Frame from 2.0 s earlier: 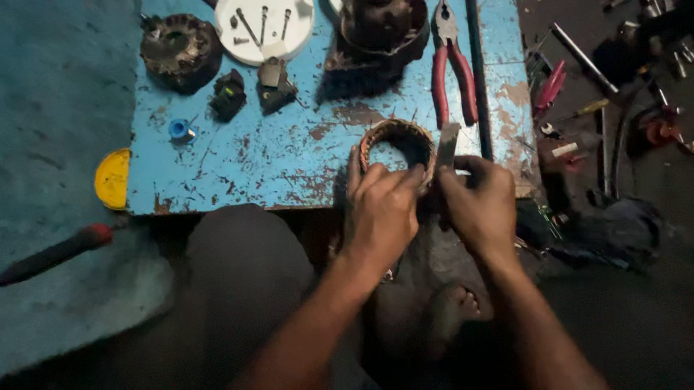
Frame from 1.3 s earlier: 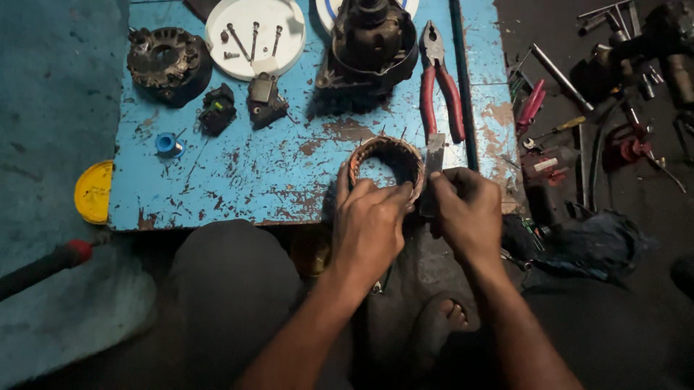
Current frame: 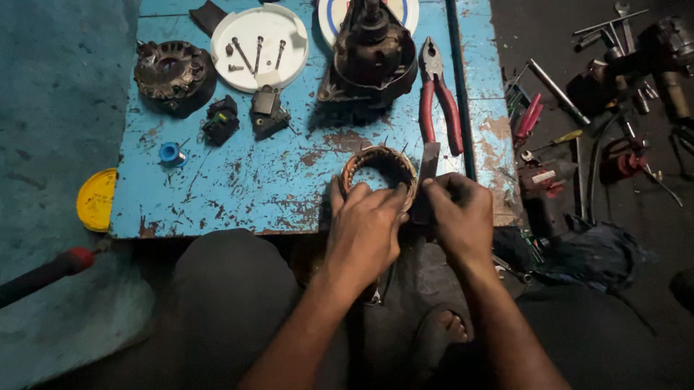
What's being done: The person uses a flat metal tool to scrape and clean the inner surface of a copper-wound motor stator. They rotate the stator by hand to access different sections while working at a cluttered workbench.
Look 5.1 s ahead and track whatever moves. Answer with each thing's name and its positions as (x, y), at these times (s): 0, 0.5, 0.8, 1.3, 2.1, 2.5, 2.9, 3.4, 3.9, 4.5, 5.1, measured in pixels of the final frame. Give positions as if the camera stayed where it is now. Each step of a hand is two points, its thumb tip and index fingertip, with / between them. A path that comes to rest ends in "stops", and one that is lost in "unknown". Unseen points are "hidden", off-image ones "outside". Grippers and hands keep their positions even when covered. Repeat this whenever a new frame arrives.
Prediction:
flat metal scraper blade: (428, 170) (423, 190) (437, 187) (428, 166) (425, 176) (420, 168) (440, 191) (418, 171) (417, 187) (421, 165) (429, 168)
left hand: (401, 216)/(406, 185) (395, 212)/(404, 186) (393, 213)/(407, 190) (397, 216)/(408, 192) (396, 218)/(398, 183) (387, 219)/(400, 185) (382, 221)/(398, 187) (386, 219)/(397, 188) (393, 219)/(397, 182) (377, 218)/(401, 183) (390, 222)/(401, 190)
right hand: (429, 181)/(426, 192) (424, 205)/(425, 216) (437, 197)/(438, 215) (426, 179)/(427, 189) (424, 186)/(422, 201) (419, 182)/(422, 197) (440, 205)/(439, 217) (417, 183)/(415, 195) (415, 203)/(419, 220) (420, 177)/(420, 187) (426, 179)/(427, 192)

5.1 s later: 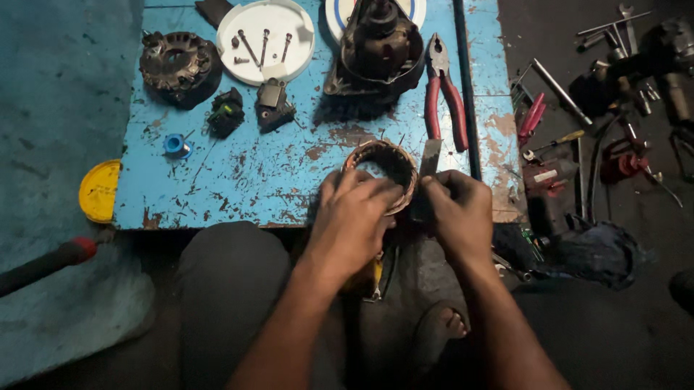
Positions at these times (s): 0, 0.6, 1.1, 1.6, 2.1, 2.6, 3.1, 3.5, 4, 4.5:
flat metal scraper blade: (428, 167) (428, 191) (429, 162) (424, 195) (430, 169) (418, 157) (413, 148) (437, 172) (413, 145) (416, 159)
left hand: (388, 220)/(399, 189) (388, 212)/(398, 185) (381, 216)/(398, 194) (381, 212)/(399, 189) (359, 208)/(384, 196) (388, 222)/(381, 202) (394, 213)/(395, 197) (391, 213)/(396, 187) stops
right hand: (425, 178)/(425, 192) (429, 202)/(431, 210) (427, 173)/(425, 185) (424, 207)/(431, 217) (429, 181)/(424, 190) (422, 170)/(420, 185) (418, 161)/(419, 169) (440, 178)/(444, 181) (419, 157)/(415, 167) (420, 172)/(423, 181)

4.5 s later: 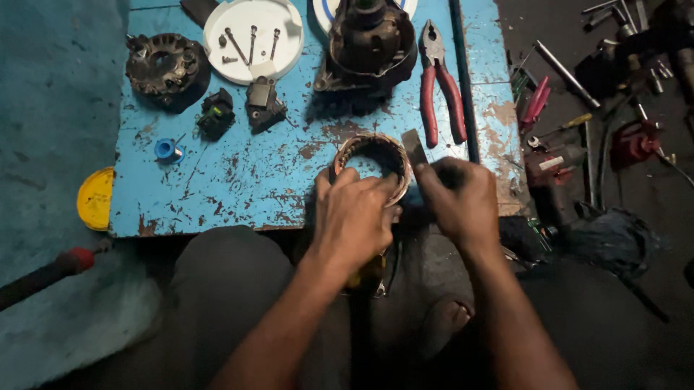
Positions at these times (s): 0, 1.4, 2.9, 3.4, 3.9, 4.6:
copper-wound stator ring: (371, 170) (384, 166) stops
flat metal scraper blade: (416, 155) (428, 148) (425, 143) (430, 147) (430, 153) (429, 142)
left hand: (393, 212)/(396, 182) (381, 203)/(399, 181) (378, 203)/(398, 184) (382, 213)/(401, 174) (370, 206)/(398, 186) (377, 208)/(404, 183)
right hand: (421, 168)/(425, 177) (434, 158)/(429, 172) (429, 155)/(431, 168) (436, 159)/(431, 173) (433, 162)/(436, 177) (435, 149)/(432, 162)

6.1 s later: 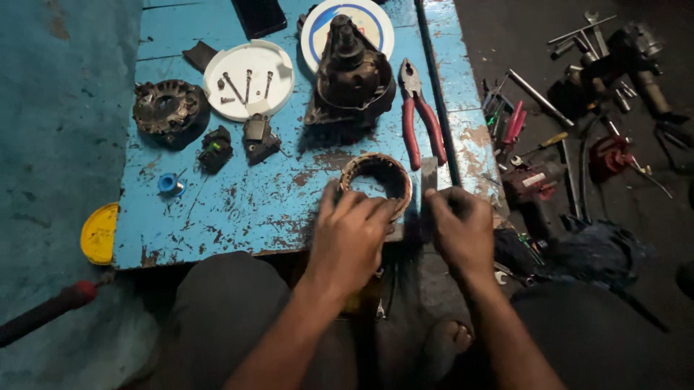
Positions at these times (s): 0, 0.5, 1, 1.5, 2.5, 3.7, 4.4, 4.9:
flat metal scraper blade: (429, 182) (423, 167) (421, 185) (420, 168) (450, 184) (428, 166) (426, 179) (427, 170)
left hand: (383, 222)/(393, 202) (400, 239)/(335, 145) (397, 226)/(320, 139) (393, 230)/(318, 140) (391, 224)/(323, 139) (397, 227)/(336, 136) (397, 225)/(330, 136) (396, 228)/(323, 142)
right hand: (430, 193)/(426, 210) (426, 175)/(424, 189) (425, 198)/(430, 207) (423, 177)/(422, 190) (451, 194)/(450, 206) (431, 178)/(431, 186) (425, 190)/(430, 199) (428, 182)/(430, 196)

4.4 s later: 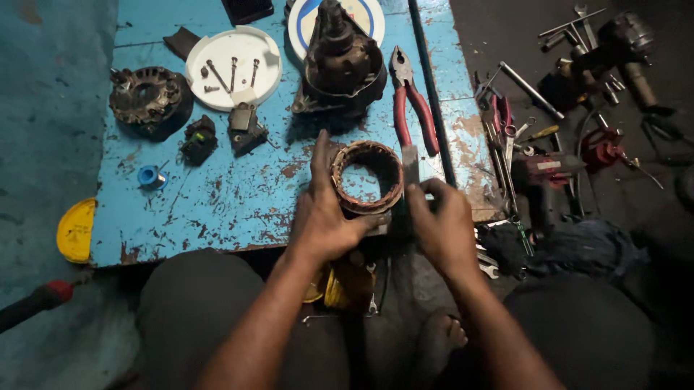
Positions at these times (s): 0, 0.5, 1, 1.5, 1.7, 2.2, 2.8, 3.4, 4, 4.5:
flat metal scraper blade: (411, 173) (412, 165) (414, 197) (411, 175) (406, 163) (410, 176) (409, 168) (407, 168) (407, 182) (409, 171)
right hand: (411, 184)/(416, 193) (414, 176)/(416, 191) (418, 203)/(420, 212) (414, 187)/(412, 199) (413, 179)/(412, 189) (412, 186)/(415, 198) (414, 183)/(416, 192) (412, 183)/(414, 195) (407, 192)/(406, 204) (409, 183)/(412, 195)

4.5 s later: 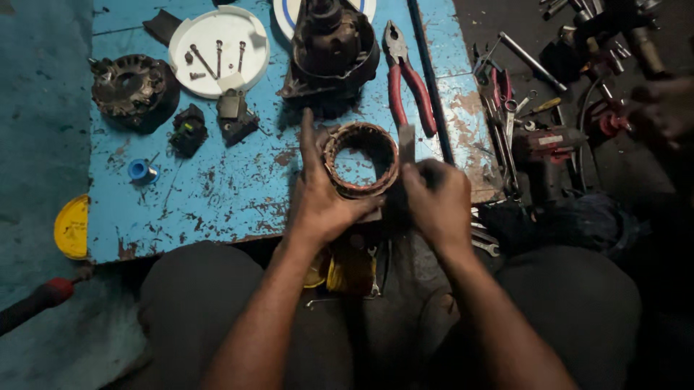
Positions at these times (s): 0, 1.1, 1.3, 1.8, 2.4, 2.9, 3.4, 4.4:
flat metal scraper blade: (407, 154) (408, 161) (407, 158) (405, 151) (404, 146) (408, 168) (407, 157) (404, 147)

